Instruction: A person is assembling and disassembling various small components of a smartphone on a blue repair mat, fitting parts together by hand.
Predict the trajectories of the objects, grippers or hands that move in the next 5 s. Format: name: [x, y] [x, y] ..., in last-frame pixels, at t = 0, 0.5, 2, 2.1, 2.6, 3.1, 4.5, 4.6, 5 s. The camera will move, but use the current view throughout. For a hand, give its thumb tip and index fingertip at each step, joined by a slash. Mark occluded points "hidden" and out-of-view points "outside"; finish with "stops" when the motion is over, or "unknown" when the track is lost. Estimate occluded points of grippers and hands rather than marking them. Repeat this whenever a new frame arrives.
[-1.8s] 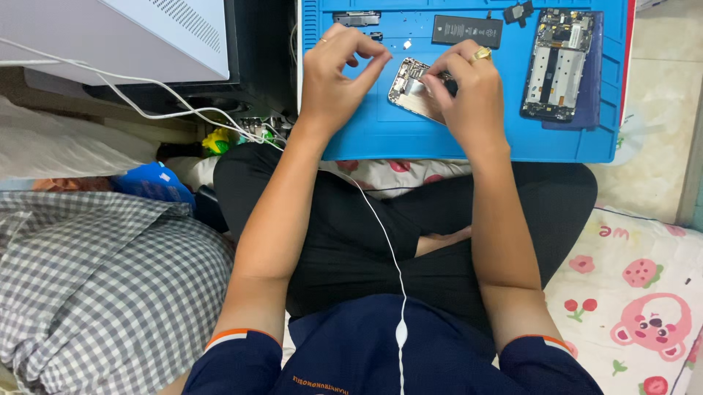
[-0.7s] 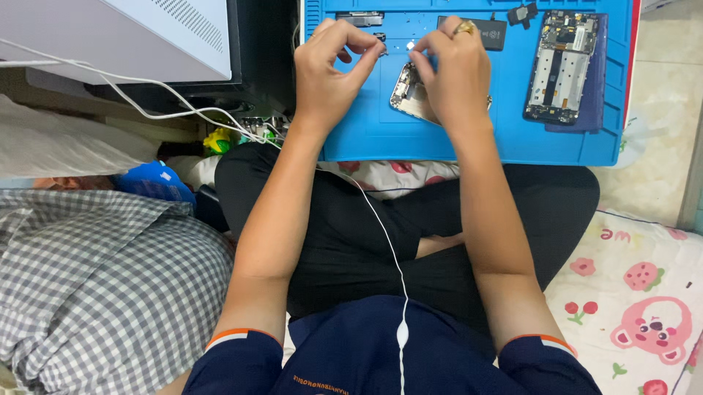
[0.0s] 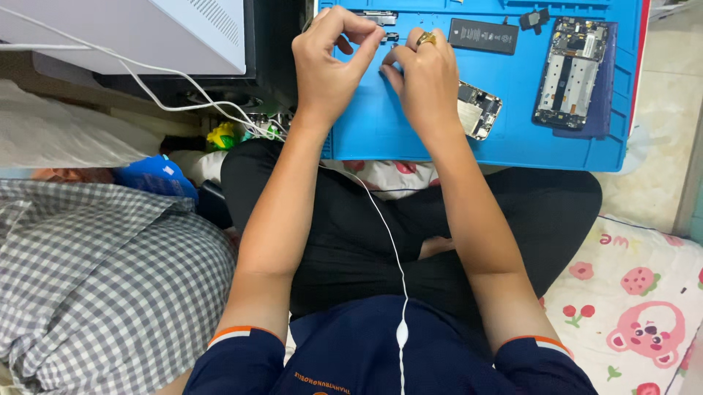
left hand: [378, 29]/[373, 40] [380, 34]/[375, 42] [390, 53]/[387, 55] [392, 57]/[387, 58] [404, 87]/[401, 88] [406, 91]/[401, 93] [405, 95]/[408, 95] [409, 91]/[405, 95] [411, 90]/[404, 94]
right hand: [388, 65]/[393, 62] [387, 68]/[392, 63] [423, 116]/[428, 87] [424, 117]/[431, 93] [421, 114]/[412, 88] [420, 114]/[416, 94] [421, 116]/[426, 95] stops

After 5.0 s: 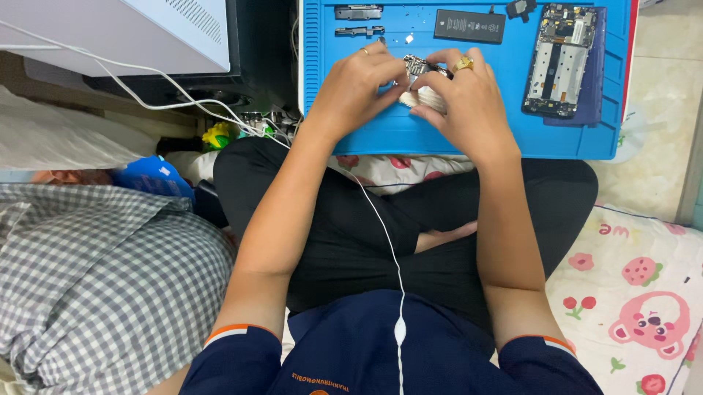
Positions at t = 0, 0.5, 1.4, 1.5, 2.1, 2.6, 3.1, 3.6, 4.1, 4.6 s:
left hand: [403, 83]/[395, 87] [401, 86]/[400, 83] [403, 82]/[393, 83] [401, 82]/[393, 82] [393, 52]/[386, 58] [369, 32]/[365, 43] [389, 58]/[380, 63] [400, 87]/[392, 87] stops
right hand: [416, 109]/[417, 90] [414, 109]/[417, 90] [415, 108]/[416, 89] [413, 108]/[417, 86] [409, 74]/[414, 79] [373, 60]/[385, 64] [426, 81]/[424, 70] [406, 104]/[408, 84] stops

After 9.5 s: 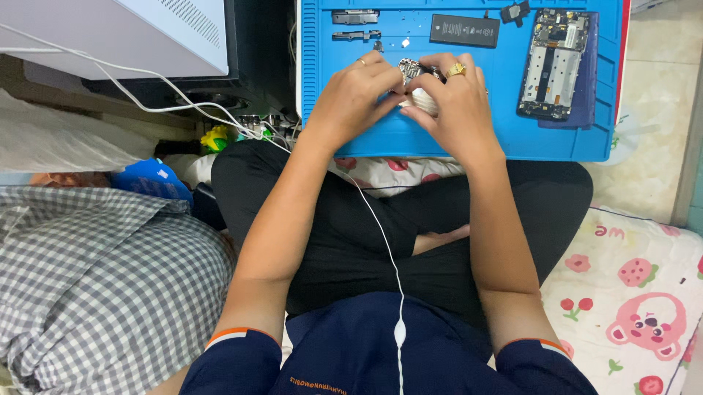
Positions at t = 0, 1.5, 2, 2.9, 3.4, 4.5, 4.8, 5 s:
left hand: [402, 95]/[390, 91] [360, 35]/[356, 42] [361, 38]/[357, 46] [389, 83]/[390, 78] [398, 65]/[393, 65] [431, 68]/[420, 76] [441, 71]/[423, 77] [437, 67]/[423, 78]
right hand: [404, 108]/[411, 91] [394, 79]/[401, 80] [372, 74]/[387, 68] [425, 124]/[440, 70] [423, 127]/[430, 75] [428, 126]/[449, 66] stops

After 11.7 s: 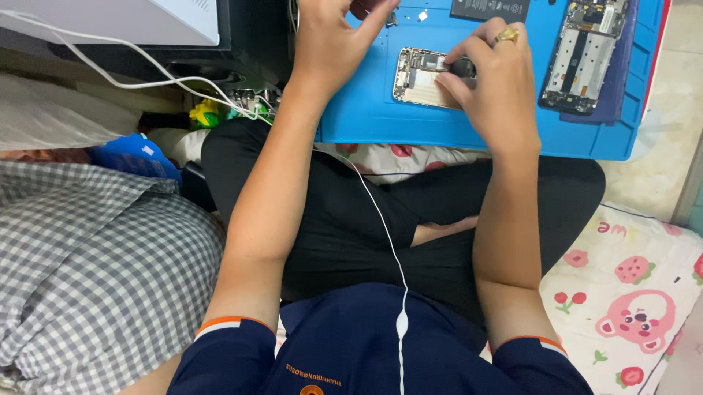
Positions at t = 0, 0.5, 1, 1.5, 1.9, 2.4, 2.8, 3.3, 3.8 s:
left hand: [392, 1]/[370, 14] [396, 6]/[377, 15] [396, 18]/[396, 12] [378, 86]/[395, 87] [382, 95]/[404, 96] [377, 92]/[405, 91] [421, 72]/[437, 48] [417, 66]/[424, 63] [417, 65]/[425, 60]
right hand: [442, 72]/[454, 59] [440, 67]/[452, 59] [441, 66]/[452, 57] [442, 66]/[454, 60] [447, 70]/[454, 59] [452, 77]/[449, 49] [453, 70]/[454, 48] [472, 69]/[467, 54] [475, 66]/[468, 54]

